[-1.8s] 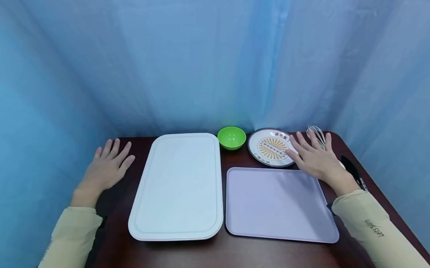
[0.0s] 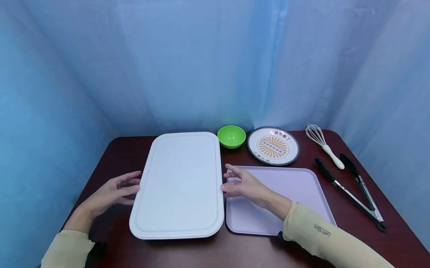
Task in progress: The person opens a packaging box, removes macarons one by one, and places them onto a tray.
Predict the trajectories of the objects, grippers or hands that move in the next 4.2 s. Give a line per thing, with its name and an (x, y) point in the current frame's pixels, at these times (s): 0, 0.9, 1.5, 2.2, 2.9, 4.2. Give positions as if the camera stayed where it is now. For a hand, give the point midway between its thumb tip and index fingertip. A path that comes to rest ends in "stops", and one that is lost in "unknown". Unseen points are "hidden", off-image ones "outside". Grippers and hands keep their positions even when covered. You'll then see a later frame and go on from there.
white rectangular box lid: (179, 183) (179, 183) (180, 183) (179, 183) (179, 181) (162, 169)
left hand: (145, 179) (148, 180) (147, 180) (147, 180) (147, 179) (128, 165)
right hand: (226, 175) (223, 179) (222, 179) (222, 179) (223, 177) (209, 164)

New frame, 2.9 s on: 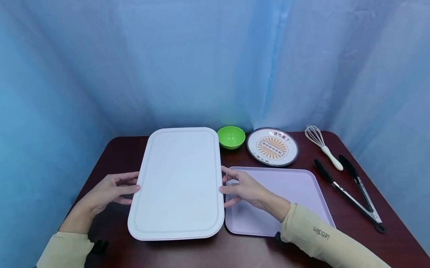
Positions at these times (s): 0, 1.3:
white rectangular box lid: (178, 181) (162, 169)
left hand: (146, 179) (128, 165)
right hand: (222, 177) (209, 164)

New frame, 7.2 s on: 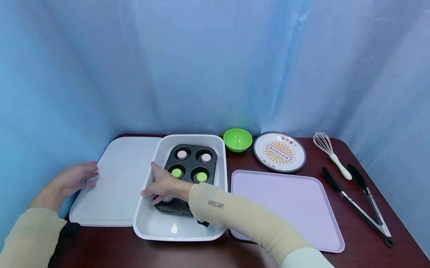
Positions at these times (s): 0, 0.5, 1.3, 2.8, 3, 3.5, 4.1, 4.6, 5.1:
black and steel tongs: (361, 201) (361, 201) (361, 201) (363, 200) (363, 201) (371, 193) (332, 167) (292, 163) (257, 154)
right hand: (148, 179) (200, 163) (348, 179) (362, 203) (363, 200) (374, 190) (337, 170) (297, 166) (262, 155)

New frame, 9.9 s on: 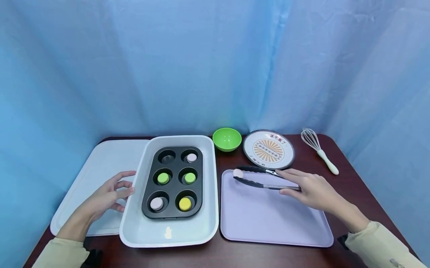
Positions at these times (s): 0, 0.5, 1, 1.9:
black and steel tongs: hidden (273, 182) (271, 183) (250, 158)

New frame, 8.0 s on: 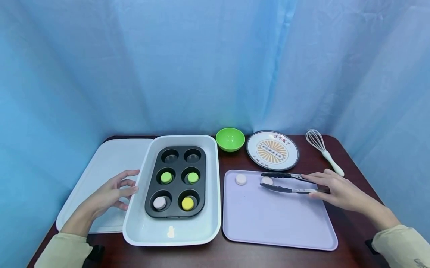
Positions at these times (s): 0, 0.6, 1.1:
black and steel tongs: (300, 184) (293, 177) (247, 164)
right hand: (307, 185) (303, 178) (258, 165)

